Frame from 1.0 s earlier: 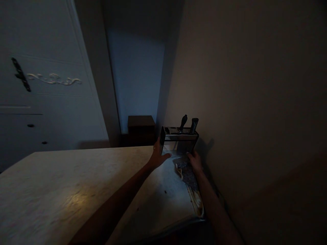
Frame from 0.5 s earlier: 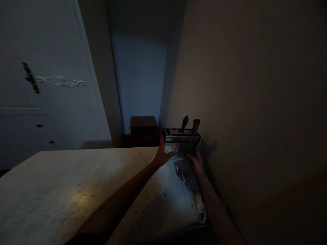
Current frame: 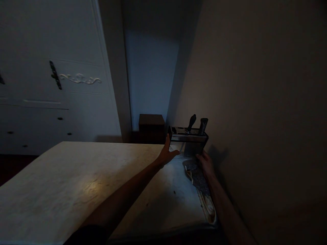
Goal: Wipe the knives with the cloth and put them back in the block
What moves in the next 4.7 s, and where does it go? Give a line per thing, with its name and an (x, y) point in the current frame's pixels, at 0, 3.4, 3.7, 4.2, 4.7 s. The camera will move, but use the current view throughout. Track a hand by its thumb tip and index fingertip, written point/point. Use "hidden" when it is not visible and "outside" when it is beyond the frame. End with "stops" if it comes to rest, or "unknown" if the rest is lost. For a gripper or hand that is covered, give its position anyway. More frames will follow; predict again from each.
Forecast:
steel and black knife block: (188, 142) (49, 147) stops
gray patterned cloth: (199, 185) (199, 185) (203, 188) (199, 189) (158, 187)
black-handled steel cleaver: (200, 133) (55, 134) stops
left hand: (179, 152)/(168, 133) (103, 189)/(108, 179) (121, 195)/(126, 191) (119, 195)/(123, 194) (111, 197)/(115, 191)
right hand: (197, 154)/(196, 148) (172, 165)/(178, 155) (200, 176)/(210, 168) (199, 177)/(204, 168) (157, 172)/(166, 162)

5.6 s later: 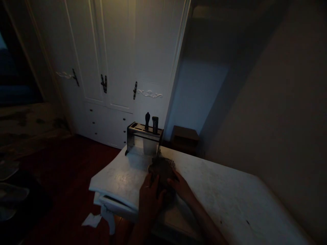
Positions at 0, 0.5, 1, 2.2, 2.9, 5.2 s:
gray patterned cloth: (162, 176) (162, 175) (167, 172) (166, 174) (166, 174) (172, 176)
left hand: (162, 189)/(158, 175) (167, 189)/(161, 173) (169, 180)/(167, 168) (197, 196)/(196, 198) (197, 197)/(197, 199) (198, 203)/(200, 204)
right hand: (168, 178)/(170, 169) (176, 187)/(175, 176) (188, 193)/(185, 184) (219, 189)/(215, 185) (220, 191)/(216, 186) (164, 167)/(169, 155)

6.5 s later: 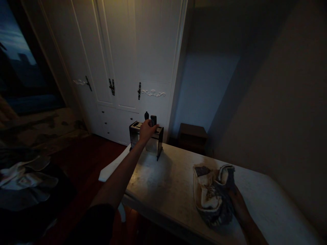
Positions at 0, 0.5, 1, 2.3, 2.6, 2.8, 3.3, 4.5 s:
gray patterned cloth: (215, 194) (213, 195) (213, 193) (223, 199) (222, 195) (222, 192) (226, 191) (222, 174)
black-handled steel cleaver: (153, 129) (153, 125) (165, 93) (222, 176) (217, 172) (213, 166) (215, 169) (212, 168)
left hand: (158, 125)/(154, 125) (158, 115)/(153, 118) (173, 76)/(165, 77) (213, 194)/(211, 186) (213, 186)/(209, 182) (209, 181)/(202, 177) (210, 184)/(203, 179) (203, 182)/(201, 179)
right hand: (224, 184)/(223, 180) (224, 185)/(222, 179) (223, 184)/(222, 178) (240, 187)/(236, 184) (237, 187)/(235, 184) (244, 186)/(239, 182) (250, 176)/(243, 172) (211, 171)/(205, 159)

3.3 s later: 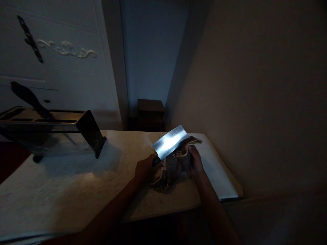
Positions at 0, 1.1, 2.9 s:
gray patterned cloth: (173, 166) (169, 152) hidden
black-handled steel cleaver: (167, 145) (164, 145) (153, 137)
left hand: (161, 163)/(156, 159) (155, 163)/(154, 159) (153, 152)/(149, 160)
right hand: (191, 146)/(186, 143) (161, 151)/(154, 141) unknown

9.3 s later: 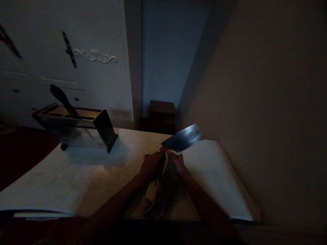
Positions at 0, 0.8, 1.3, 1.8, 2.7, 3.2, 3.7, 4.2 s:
black-handled steel cleaver: (179, 140) (184, 140) (179, 134) (175, 131) (182, 131) (178, 134) stops
left hand: (164, 161)/(165, 151) (163, 159)/(164, 155) (162, 155)/(161, 154) (162, 155)/(162, 154) (164, 161)/(163, 153) (164, 159)/(163, 153) (167, 165)/(166, 157) (166, 164)/(164, 157)

